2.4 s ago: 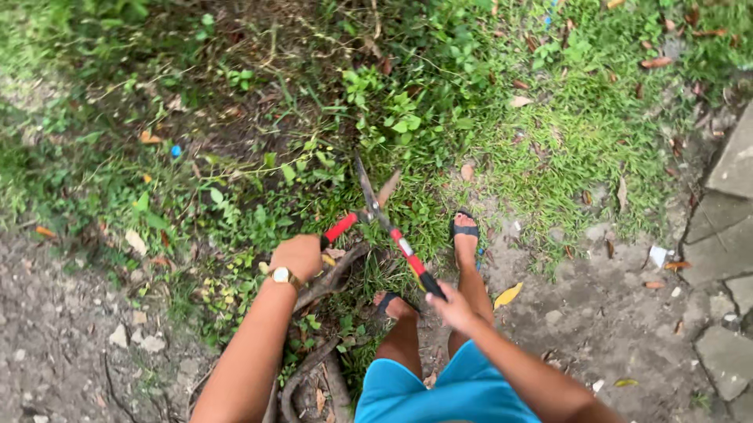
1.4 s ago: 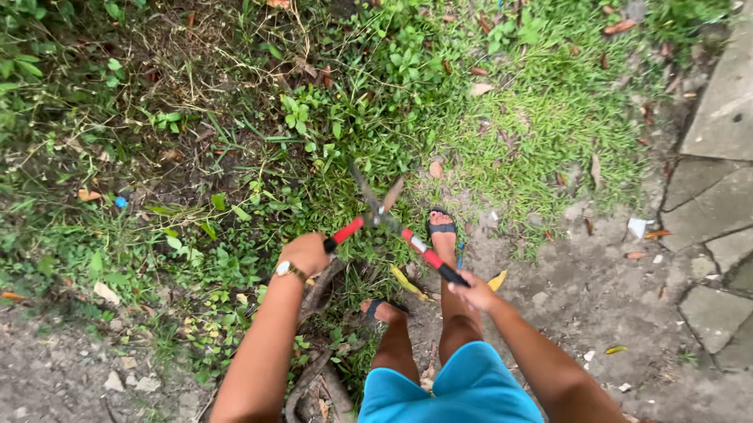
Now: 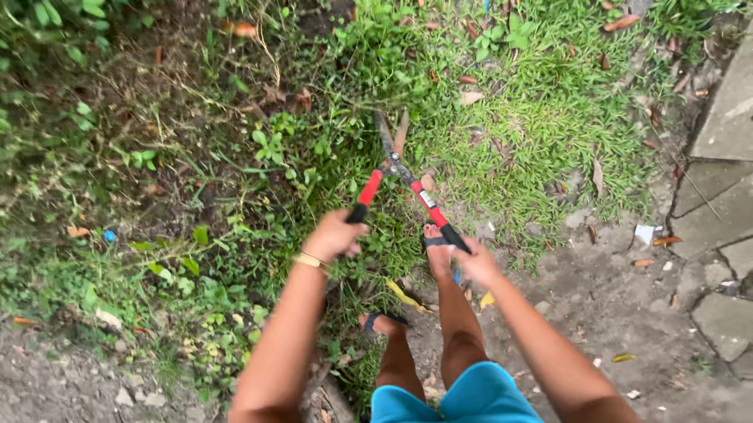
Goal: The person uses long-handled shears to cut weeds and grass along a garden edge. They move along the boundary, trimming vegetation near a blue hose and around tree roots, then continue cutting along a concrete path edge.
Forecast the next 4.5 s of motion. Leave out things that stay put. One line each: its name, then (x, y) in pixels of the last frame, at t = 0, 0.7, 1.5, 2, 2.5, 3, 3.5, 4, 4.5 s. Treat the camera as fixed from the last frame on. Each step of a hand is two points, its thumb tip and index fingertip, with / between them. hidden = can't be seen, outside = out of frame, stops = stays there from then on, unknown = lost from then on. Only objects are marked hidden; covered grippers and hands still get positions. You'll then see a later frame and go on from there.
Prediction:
hedge shears with red and black handles: (394, 162) (388, 108) (416, 176) (363, 323) (314, 367) (336, 337) (339, 350) (360, 340) (364, 317)
left hand: (363, 231)/(361, 219) (376, 164)/(372, 159) (403, 255)/(397, 240) outside/(314, 395) outside/(272, 421) (314, 405)/(311, 387) (292, 410)/(294, 388) (335, 399)/(334, 384) (325, 368)/(326, 349)
right hand: (450, 250)/(449, 244) (410, 183)/(422, 170) (446, 265)/(448, 265) (436, 408)/(439, 398) outside/(369, 420) (346, 407)/(352, 401) (365, 421)/(368, 418) (365, 411)/(369, 409) (389, 378)/(392, 368)

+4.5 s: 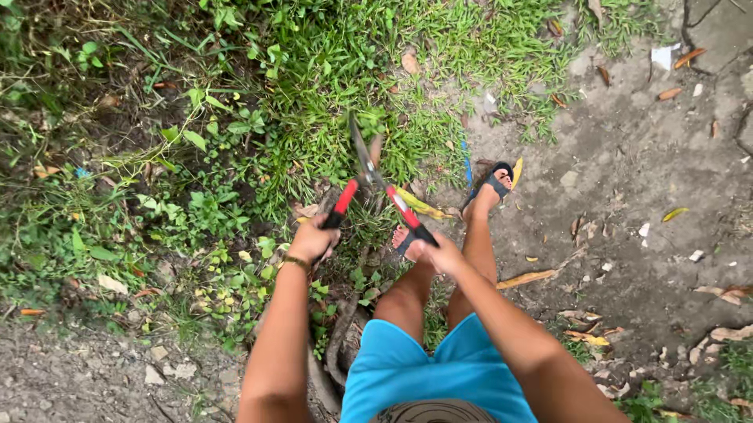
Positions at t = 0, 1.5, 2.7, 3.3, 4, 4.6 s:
hedge shears with red and black handles: (371, 172) (410, 131) outside outside outside outside
left hand: (341, 231)/(338, 216) (405, 208)/(401, 198) (447, 29)/(429, 43) outside outside outside
right hand: (417, 238)/(418, 230) (516, 166)/(514, 162) outside outside outside outside

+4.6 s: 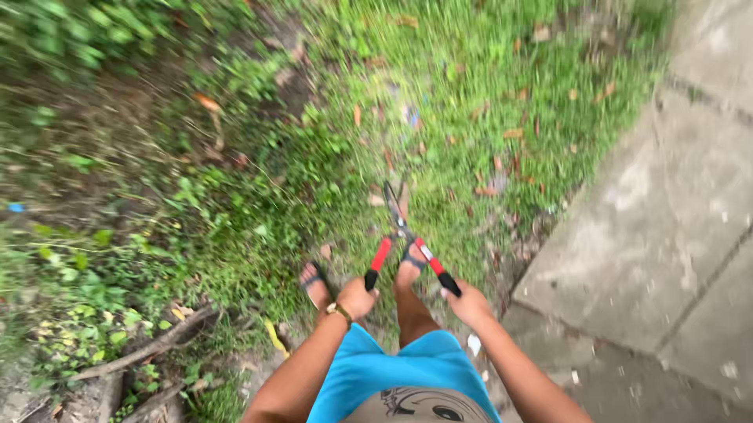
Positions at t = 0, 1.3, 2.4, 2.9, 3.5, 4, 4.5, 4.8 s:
hedge shears with red and black handles: (401, 226) (246, 83) outside outside outside outside outside outside
left hand: (376, 290)/(367, 287) (243, 148)/(245, 155) (157, 77)/(160, 85) (207, 44)/(205, 59) (193, 86)/(187, 91) (236, 32)/(228, 46) outside outside
right hand: (443, 291)/(451, 285) (315, 115)/(326, 114) outside outside outside outside outside outside

